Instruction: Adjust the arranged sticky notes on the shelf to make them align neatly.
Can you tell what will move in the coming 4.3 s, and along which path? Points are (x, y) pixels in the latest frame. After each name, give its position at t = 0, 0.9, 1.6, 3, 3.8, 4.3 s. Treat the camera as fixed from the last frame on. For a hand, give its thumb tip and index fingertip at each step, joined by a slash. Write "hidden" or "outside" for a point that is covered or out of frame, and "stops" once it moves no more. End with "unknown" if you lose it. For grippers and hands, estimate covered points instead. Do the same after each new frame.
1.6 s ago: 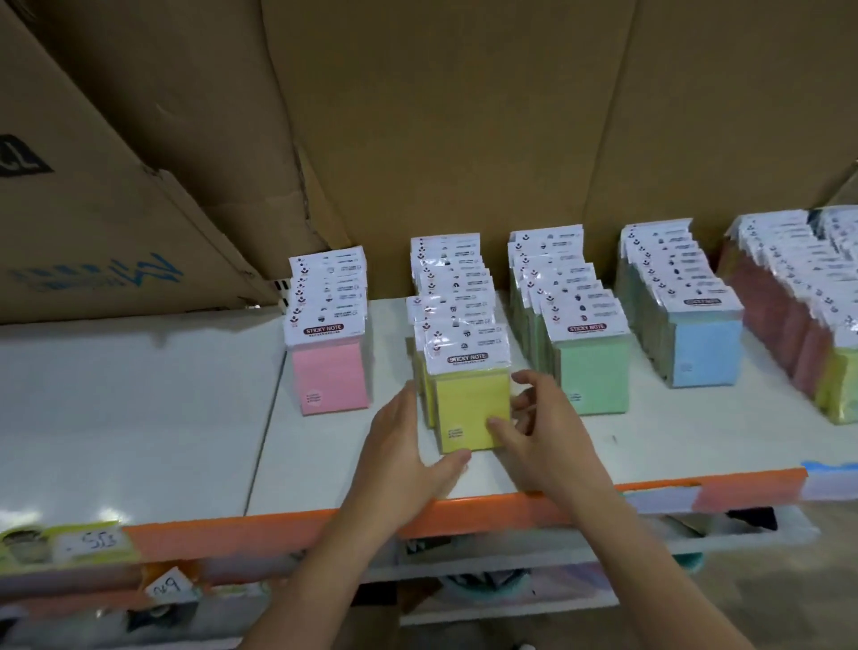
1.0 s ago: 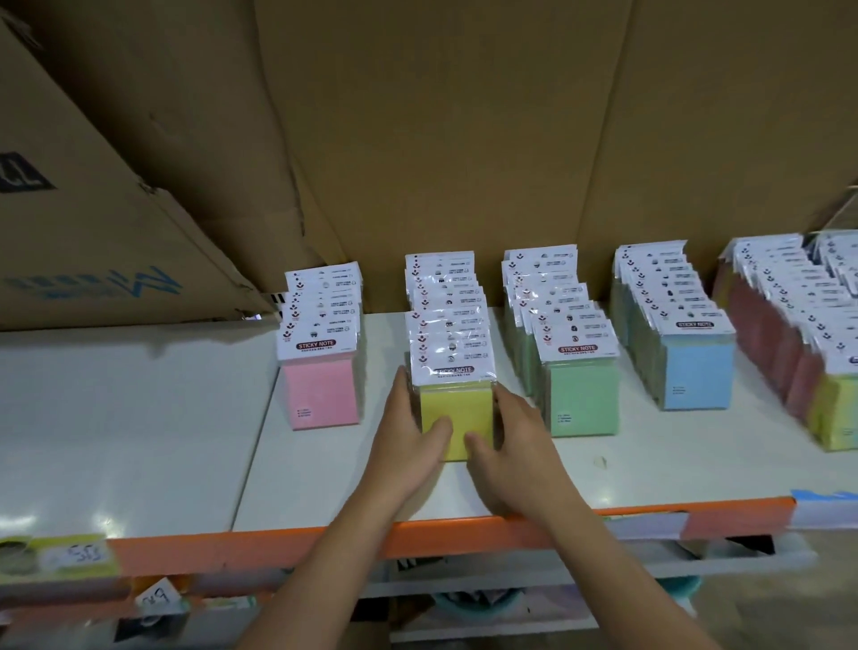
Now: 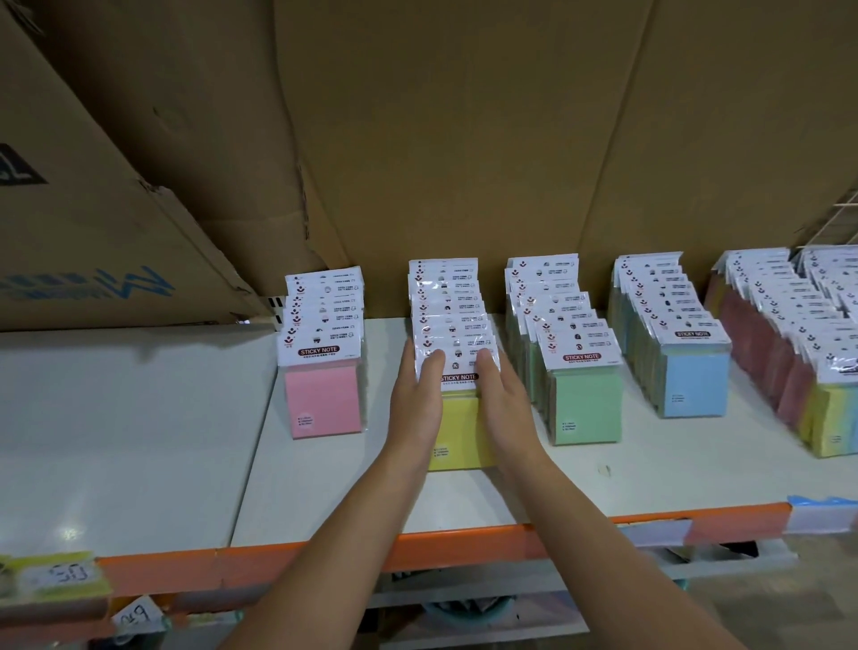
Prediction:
left hand: (444, 353)/(443, 328) (433, 300)/(431, 292) (430, 284)/(436, 293) (429, 312)/(434, 314) (417, 304)/(428, 311) (444, 387)/(434, 356)
right hand: (482, 352)/(466, 337) (475, 297)/(451, 307) (467, 284)/(448, 300) (471, 297)/(443, 318) (473, 308)/(449, 316) (476, 395)/(468, 363)

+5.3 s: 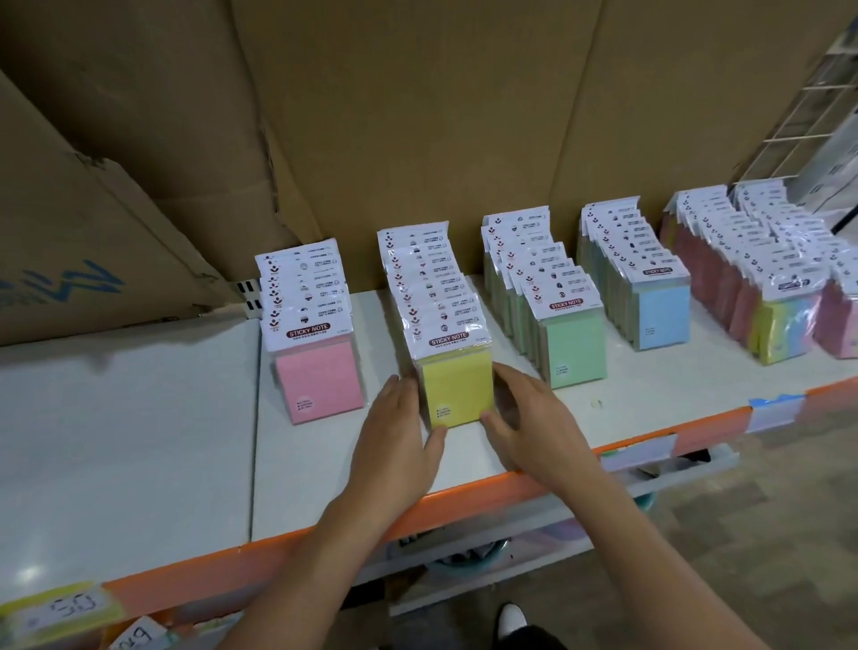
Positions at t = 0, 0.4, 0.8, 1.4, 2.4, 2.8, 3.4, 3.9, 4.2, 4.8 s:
row of green sticky note packs: (544, 296) (544, 296) (544, 298) (534, 297) (537, 296) (532, 297) stops
left hand: (446, 414)/(428, 373) (441, 422)/(435, 419) (588, 379)/(548, 327) (551, 342)/(527, 297) (546, 281)/(539, 262) (534, 270)/(533, 262) (522, 241)/(516, 239) (510, 242)/(513, 244) (521, 238)/(504, 222) (525, 226)/(509, 246)
right hand: (485, 411)/(482, 363) (554, 377)/(552, 368) (590, 370)/(598, 321) (580, 337)/(577, 303) (572, 275)/(549, 271) (565, 267)/(540, 267) (559, 237)/(528, 252) (552, 230)/(524, 241) (550, 233)/(536, 227) (562, 231)/(525, 248)

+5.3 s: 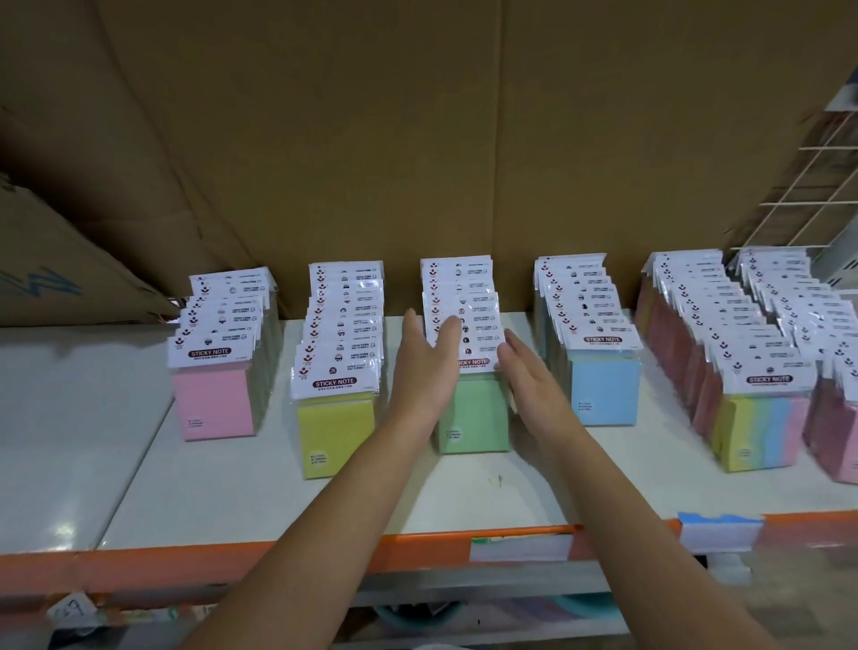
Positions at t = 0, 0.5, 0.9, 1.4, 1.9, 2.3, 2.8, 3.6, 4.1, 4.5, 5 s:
left hand: (453, 318)/(444, 320) (470, 430)/(429, 353) (447, 449)/(414, 383) (383, 455)/(349, 379) (428, 452)/(400, 404) (573, 413)/(562, 383) (589, 408)/(558, 350) (595, 319)/(575, 294) (586, 318)/(572, 292) (582, 298)/(572, 281) (572, 292)/(545, 280)
right hand: (489, 345)/(482, 329) (479, 427)/(494, 361) (479, 429)/(503, 364) (469, 431)/(493, 361) (525, 424)/(533, 389) (615, 410)/(634, 375) (609, 410)/(617, 361) (614, 317)/(593, 311) (605, 317)/(592, 306) (597, 299)/(580, 289) (584, 293)/(585, 278)

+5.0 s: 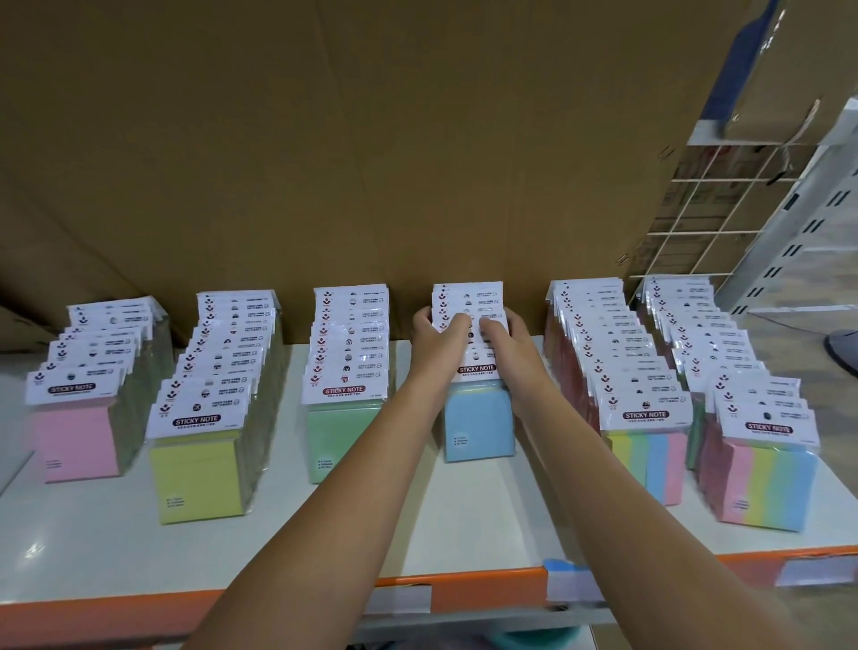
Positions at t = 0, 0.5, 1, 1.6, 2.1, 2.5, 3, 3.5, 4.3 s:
left hand: (464, 322)/(445, 309) (458, 326)/(439, 303) (453, 313)/(445, 315) (480, 413)/(459, 378) (463, 451)/(448, 395) (463, 447)/(440, 390) (471, 482)/(463, 457) (636, 514)/(592, 448) (628, 411)/(610, 368)
right hand: (481, 322)/(486, 306) (486, 319)/(493, 304) (499, 313)/(471, 323) (492, 424)/(498, 378) (490, 448)/(504, 392) (493, 444)/(507, 391) (596, 478)/(585, 469) (663, 500)/(682, 458) (658, 391)/(649, 362)

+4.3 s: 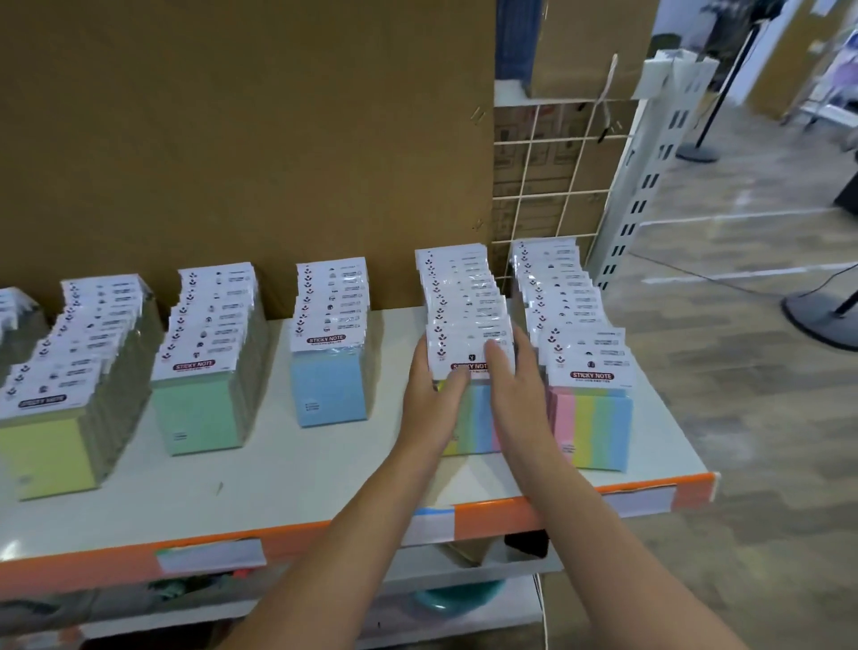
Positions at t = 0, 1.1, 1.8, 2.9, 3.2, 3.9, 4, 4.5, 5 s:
row of yellow-to-pink striped sticky note packs: (466, 346) (455, 348) (455, 351) (448, 351) stops
left hand: (465, 367)/(452, 327) (438, 311)/(435, 283) (442, 284)/(432, 267) (435, 326)/(435, 308) (456, 413)/(444, 358) (458, 435)/(430, 344) (460, 434)/(432, 343) (458, 432)/(427, 350) (450, 444)/(415, 401)
right hand: (488, 345)/(490, 319) (456, 297)/(453, 295) (445, 280)/(433, 289) (464, 321)/(448, 322) (464, 397)/(464, 353) (463, 424)/(478, 353) (461, 424)/(476, 353) (465, 418)/(477, 372) (506, 418)/(509, 394)

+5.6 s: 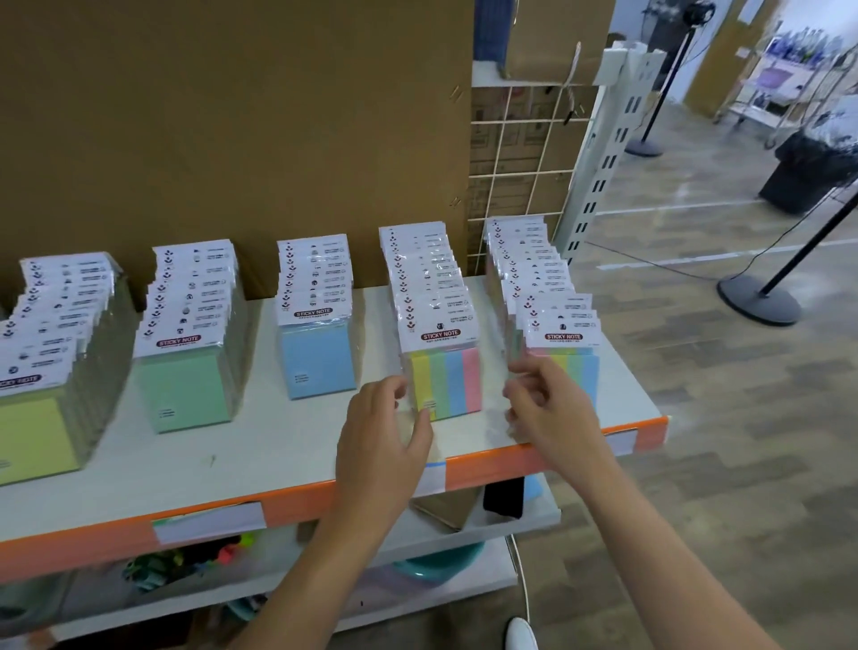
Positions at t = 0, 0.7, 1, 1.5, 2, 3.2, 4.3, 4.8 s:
left hand: (425, 406)/(407, 379) (547, 409)/(521, 358) (551, 398)/(528, 345) (568, 375)/(534, 319) (565, 334)/(542, 296) (541, 301)/(526, 279) (527, 252)/(512, 248) (520, 241)/(498, 233)
right hand: (511, 380)/(507, 372) (573, 402)/(577, 357) (574, 393)/(577, 347) (567, 353)/(567, 317) (573, 321)/(561, 307) (556, 290)/(541, 273) (535, 250)/(520, 248) (531, 243)/(535, 234)

